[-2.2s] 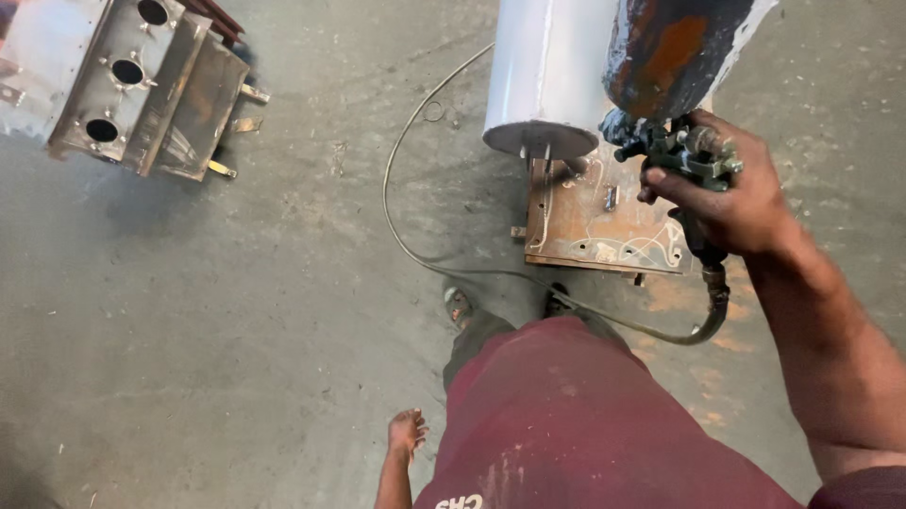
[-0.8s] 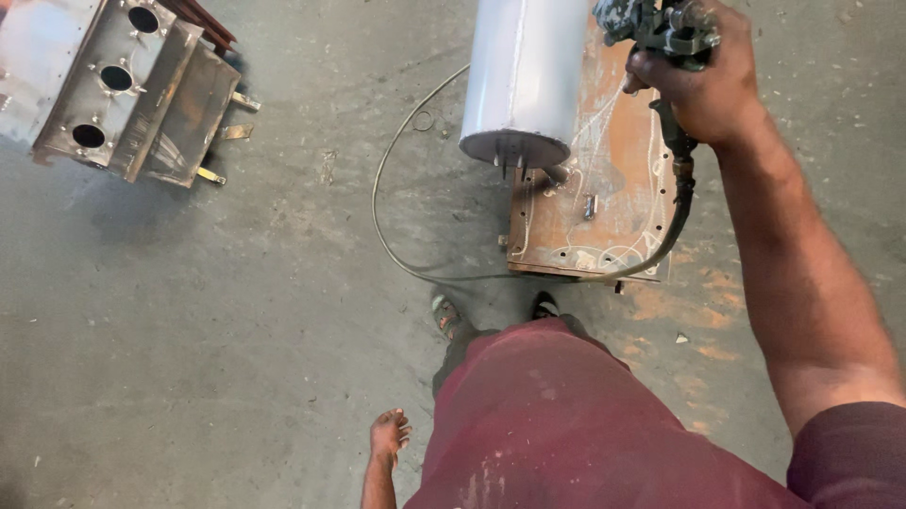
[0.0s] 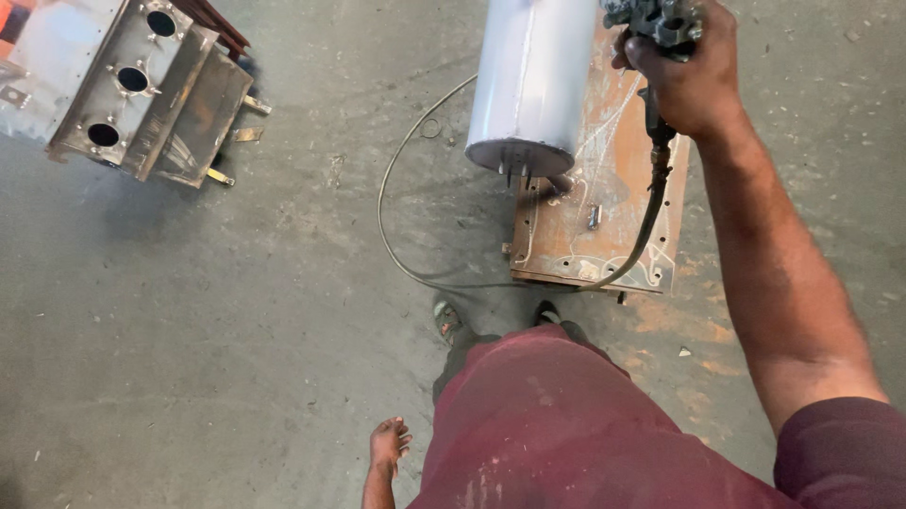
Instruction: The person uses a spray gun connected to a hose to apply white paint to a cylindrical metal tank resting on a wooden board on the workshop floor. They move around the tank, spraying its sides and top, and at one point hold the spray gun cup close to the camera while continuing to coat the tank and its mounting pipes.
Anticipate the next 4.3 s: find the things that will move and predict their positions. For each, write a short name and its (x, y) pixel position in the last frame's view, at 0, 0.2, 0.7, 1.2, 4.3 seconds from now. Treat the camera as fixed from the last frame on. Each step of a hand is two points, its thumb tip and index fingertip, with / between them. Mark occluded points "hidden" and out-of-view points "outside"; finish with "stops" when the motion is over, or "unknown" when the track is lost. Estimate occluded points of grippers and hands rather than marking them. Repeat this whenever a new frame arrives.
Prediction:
paint spray gun with cup: (654, 23) (643, 26) (662, 12) (670, 83) outside
air hose: (460, 286) (458, 284) (456, 283) (459, 285) (437, 264)
left hand: (403, 411)/(404, 411) (400, 409)/(401, 409) (401, 407)/(404, 409) (406, 415)/(408, 417) (387, 371)/(390, 373)
right hand: (635, 43)/(627, 34) (636, 48)/(627, 34) (630, 11)/(628, 19) outside/(634, 14) outside

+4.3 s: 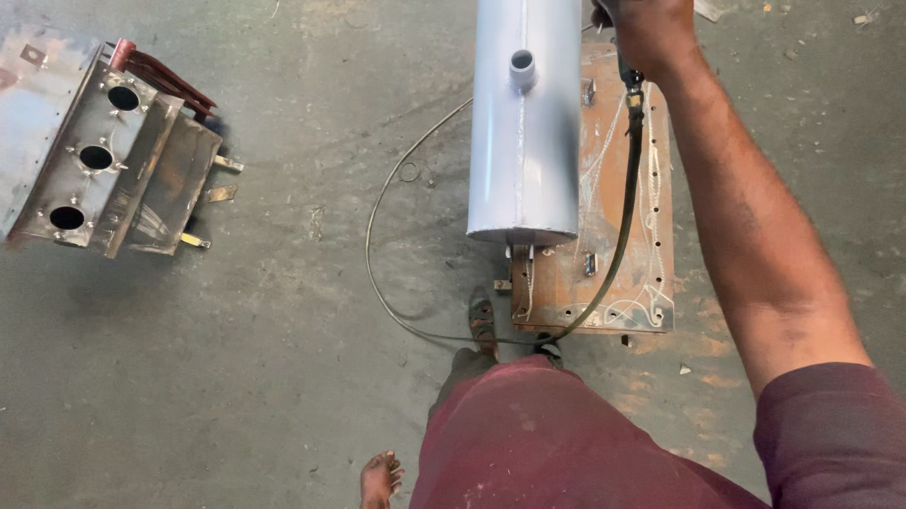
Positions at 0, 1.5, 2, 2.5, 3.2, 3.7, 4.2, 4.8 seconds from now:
paint spray gun with cup: (630, 71) (655, 69) (655, 71) (656, 74) (653, 69) (655, 71) (667, 29) (661, 58)
right hand: outside/(598, 3) outside/(624, 17) unknown

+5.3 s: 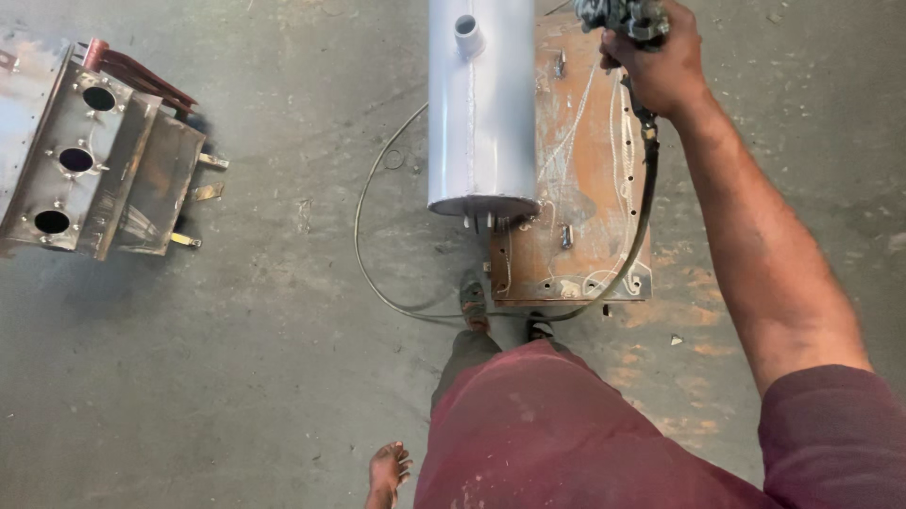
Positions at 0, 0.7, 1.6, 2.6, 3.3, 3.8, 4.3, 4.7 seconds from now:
paint spray gun with cup: (623, 17) (624, 30) (639, 90) (632, 148) (612, 188) (614, 206) stops
air hose: (430, 315) (434, 319) (442, 330) (446, 333) (439, 342) (437, 345) (443, 355) (444, 361)
left hand: (402, 433)/(406, 435) (401, 430)/(404, 429) (406, 435)/(409, 434) (420, 432)/(422, 432) (416, 439)/(419, 441) (419, 441)/(423, 442) (430, 447)/(432, 447) (425, 462)/(427, 461)
right hand: (611, 37)/(615, 28) (606, 50)/(613, 39) (617, 125)/(625, 97) (615, 186)/(623, 170) (603, 233)/(605, 211) (605, 251)/(606, 229) stops

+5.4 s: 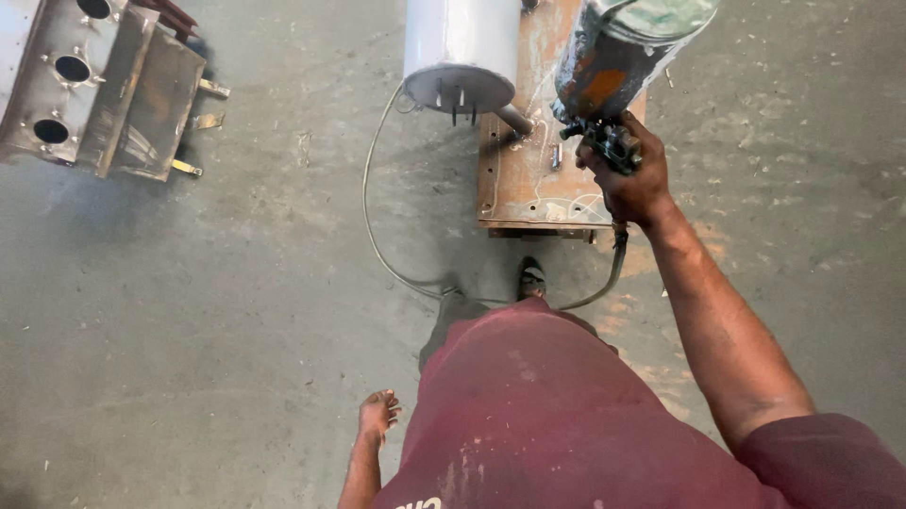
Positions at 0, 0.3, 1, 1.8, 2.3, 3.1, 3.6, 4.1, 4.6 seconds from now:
paint spray gun with cup: (599, 113) (592, 133) (577, 167) (564, 164) (549, 169) (494, 182) (481, 175) stops
air hose: (408, 283) (379, 277) (330, 273) (338, 284) (299, 269) (261, 249) (250, 249) (239, 247) (229, 245)
left hand: (395, 382)/(398, 383) (376, 375)/(380, 376) (326, 364)/(332, 366) (343, 409)/(349, 409) (318, 391)/(323, 392) (280, 339)/(288, 340) (284, 349)/(291, 351) (287, 347)/(294, 348) (288, 341)/(295, 342)
right hand: (585, 153)/(590, 132) (576, 174)/(582, 147) (548, 193)/(565, 178) (536, 188)/(546, 176) (518, 189)/(531, 179) (465, 197)/(480, 190) (452, 192)/(467, 184) (451, 188)/(464, 181) (455, 189)/(473, 177)

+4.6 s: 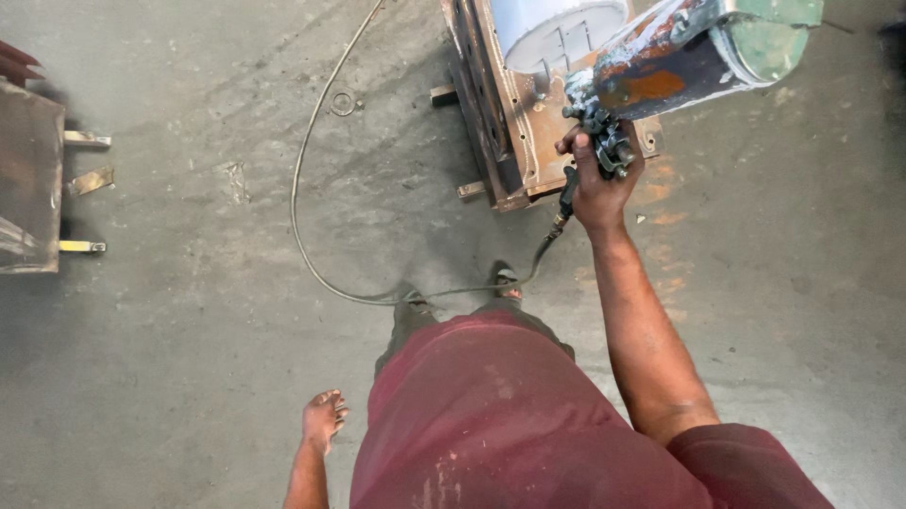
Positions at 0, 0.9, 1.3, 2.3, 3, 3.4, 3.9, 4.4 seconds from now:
paint spray gun with cup: (613, 107) (648, 107) (644, 106) (630, 96) (580, 118) (579, 114) (591, 102) (621, 106)
right hand: (580, 134)/(590, 119) (615, 134)/(625, 120) (610, 135)/(621, 120) (599, 130)/(608, 113) (555, 149)/(567, 133) (554, 142)/(563, 130) (564, 133)/(573, 120) (593, 137)/(605, 121)

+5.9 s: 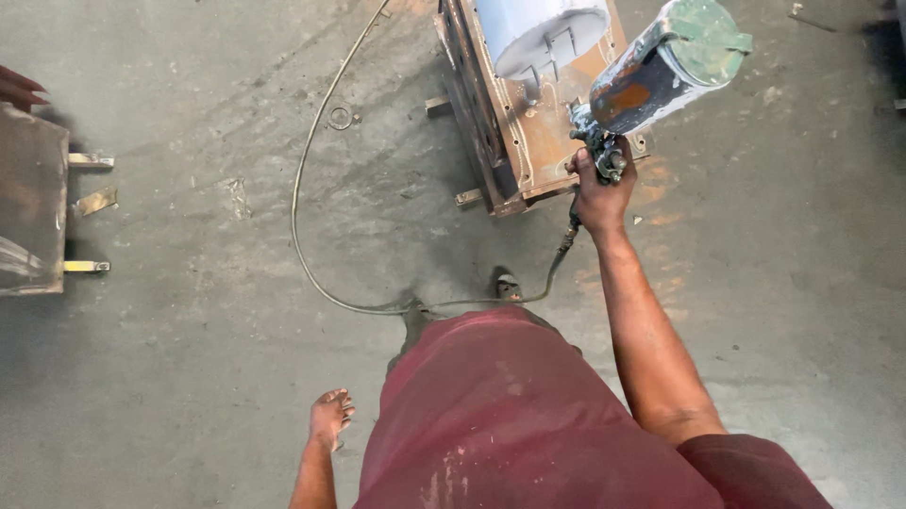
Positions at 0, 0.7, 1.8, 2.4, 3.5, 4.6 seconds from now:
paint spray gun with cup: (612, 122) (603, 126) (661, 100) (652, 82) (658, 83) (648, 88)
right hand: (581, 151)/(593, 136) (574, 152)/(576, 146) (622, 130)/(636, 114) (616, 108)/(621, 99) (621, 108)/(632, 93) (614, 114)/(625, 99)

